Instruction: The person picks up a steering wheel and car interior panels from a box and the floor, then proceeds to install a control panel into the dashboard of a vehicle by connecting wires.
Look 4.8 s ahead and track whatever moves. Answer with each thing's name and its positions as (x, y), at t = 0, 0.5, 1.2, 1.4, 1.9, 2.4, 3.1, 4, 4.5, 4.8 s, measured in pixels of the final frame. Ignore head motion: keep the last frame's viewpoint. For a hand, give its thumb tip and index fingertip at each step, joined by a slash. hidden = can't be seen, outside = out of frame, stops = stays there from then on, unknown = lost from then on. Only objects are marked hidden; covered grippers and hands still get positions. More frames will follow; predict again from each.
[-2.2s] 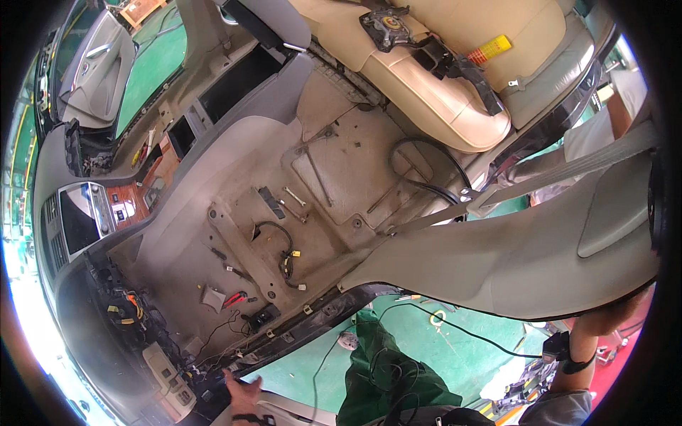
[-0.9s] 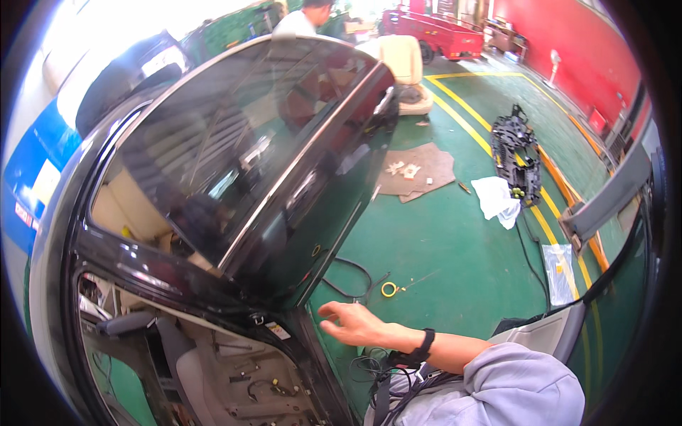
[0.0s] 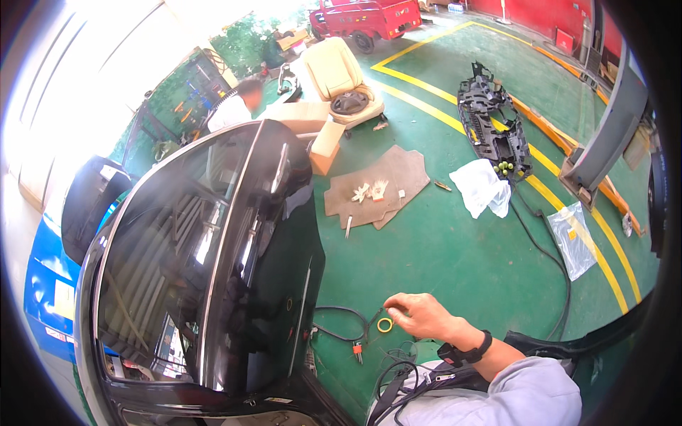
left hand: outside (336, 378)/(339, 382) (321, 276)/(326, 280) (335, 286)/(338, 289) (403, 303)/(399, 309) (368, 267)/(372, 263) (388, 251)/(390, 252) (407, 192)/(411, 199) (384, 185)/(388, 192) (379, 186)/(385, 193)
right hand: (392, 311)/(389, 305) (449, 241)/(446, 237) (414, 126)/(412, 126) (400, 106)/(398, 106) (387, 88)/(384, 90) (374, 82)/(372, 83) (348, 76)/(346, 76) (339, 78)/(338, 81) (336, 72)/(335, 75) (341, 70)/(340, 73)

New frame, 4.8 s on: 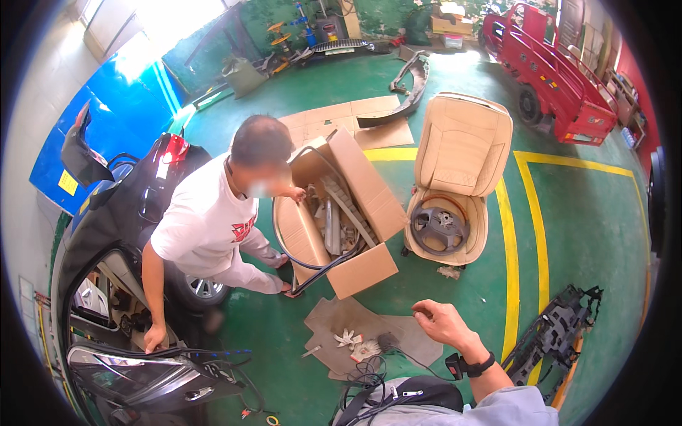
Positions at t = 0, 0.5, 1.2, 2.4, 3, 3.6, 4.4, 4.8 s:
right hand: (418, 316)/(415, 309) (450, 315)/(455, 293) (418, 295)/(412, 290) outside outside outside/(153, 422) outside/(153, 419) (148, 412)/(145, 410)

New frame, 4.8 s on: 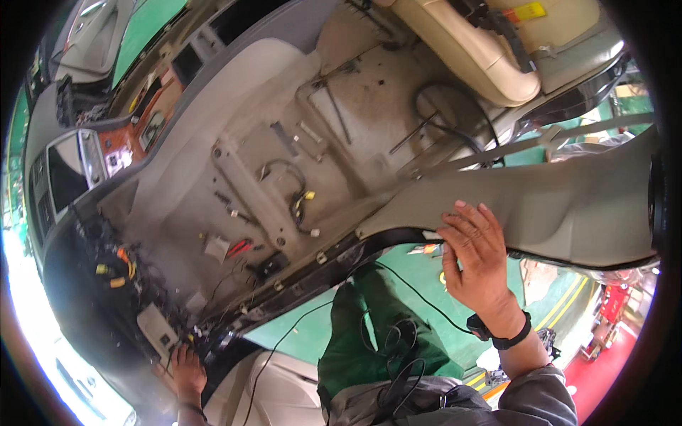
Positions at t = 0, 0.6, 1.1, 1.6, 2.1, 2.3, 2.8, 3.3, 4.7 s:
left hand: (201, 365)/(196, 358) (198, 361)/(190, 352) (262, 286)/(257, 274) outside (327, 40)/(325, 31) (324, 84)/(322, 75) (300, 178)/(288, 174) (308, 208)/(298, 201) (366, 221)/(361, 218)
right hand: (455, 246)/(448, 230) (465, 212)/(466, 197) (431, 142)/(432, 125) (414, 33)/(437, 35) (450, 62)/(453, 59) (447, 59)/(451, 58) (445, 58)/(447, 59) (445, 58)/(449, 57) (471, 83)/(481, 75)

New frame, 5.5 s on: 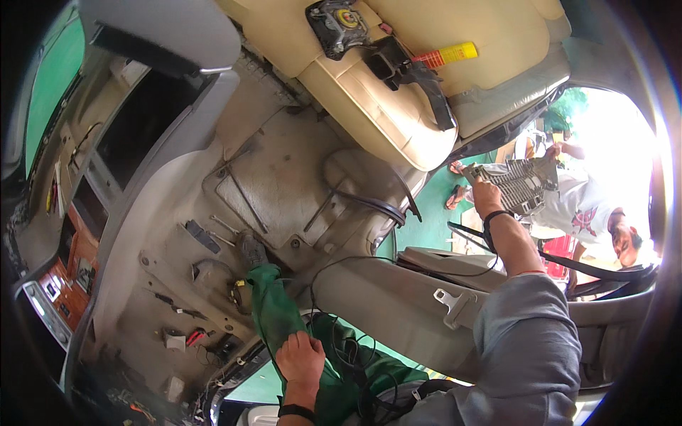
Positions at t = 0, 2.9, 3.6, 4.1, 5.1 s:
large beige lower dashboard trim panel: (517, 183) hidden (344, 365) (326, 416) outside
left hand: (310, 340)/(305, 343) (262, 414)/(249, 404) outside outside outside

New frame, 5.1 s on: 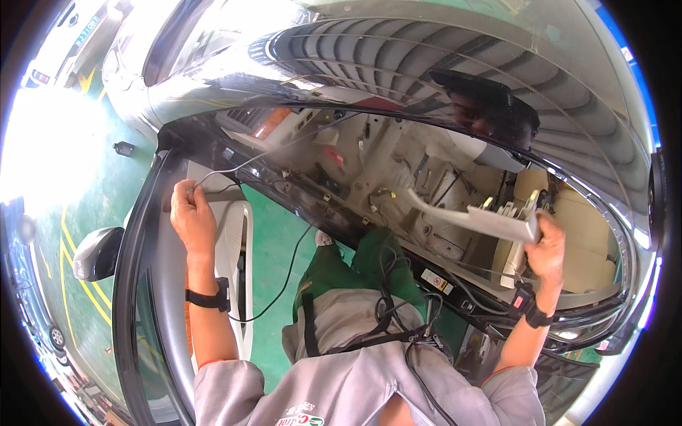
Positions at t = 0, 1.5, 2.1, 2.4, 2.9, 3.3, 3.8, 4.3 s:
large beige lower dashboard trim panel: (480, 219) (385, 170) (407, 143) (401, 141) (381, 143) (371, 134) (392, 135) (392, 135)
switch control panel with wood trim: (272, 128) (272, 128) (272, 128) (272, 128) (272, 128) (250, 142) (245, 143) (251, 137)
left hand: (198, 185)/(195, 184) (208, 197)/(218, 210) (183, 189)/(205, 194) (197, 188)/(191, 180) (257, 177)/(224, 185) (231, 163)/(221, 156) (230, 159)/(233, 154) (237, 161)/(239, 154)
right hand: (532, 237)/(531, 220) (449, 151)/(440, 139) (460, 93)/(448, 86) (447, 84)/(444, 81) (439, 99)/(431, 86) (427, 89)/(422, 79) (370, 149)/(363, 128) (315, 122)/(310, 105)

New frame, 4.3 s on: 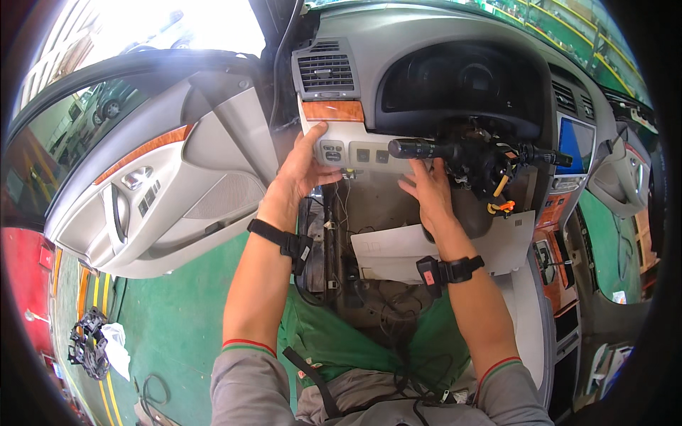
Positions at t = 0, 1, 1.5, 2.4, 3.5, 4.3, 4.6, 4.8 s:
switch control panel with wood trim: (350, 145) (354, 235) (372, 235) (374, 238) (370, 225) (359, 217) stops
wiring harness with yellow tape and connectors: hidden (342, 122) (342, 122) hidden (344, 133) (337, 157) stops
left hand: (324, 125)/(328, 138) (302, 241)/(312, 236) (346, 148)/(337, 142) (344, 128)/(341, 125) (340, 123)/(344, 121) (341, 171)/(342, 162) (343, 173)/(344, 161) (338, 163)/(338, 157)
right hand: (412, 155)/(418, 151) (422, 221)/(402, 207) (419, 230)/(411, 213) (418, 234)/(410, 217) (424, 219)/(411, 201) (418, 210)/(398, 191) stops

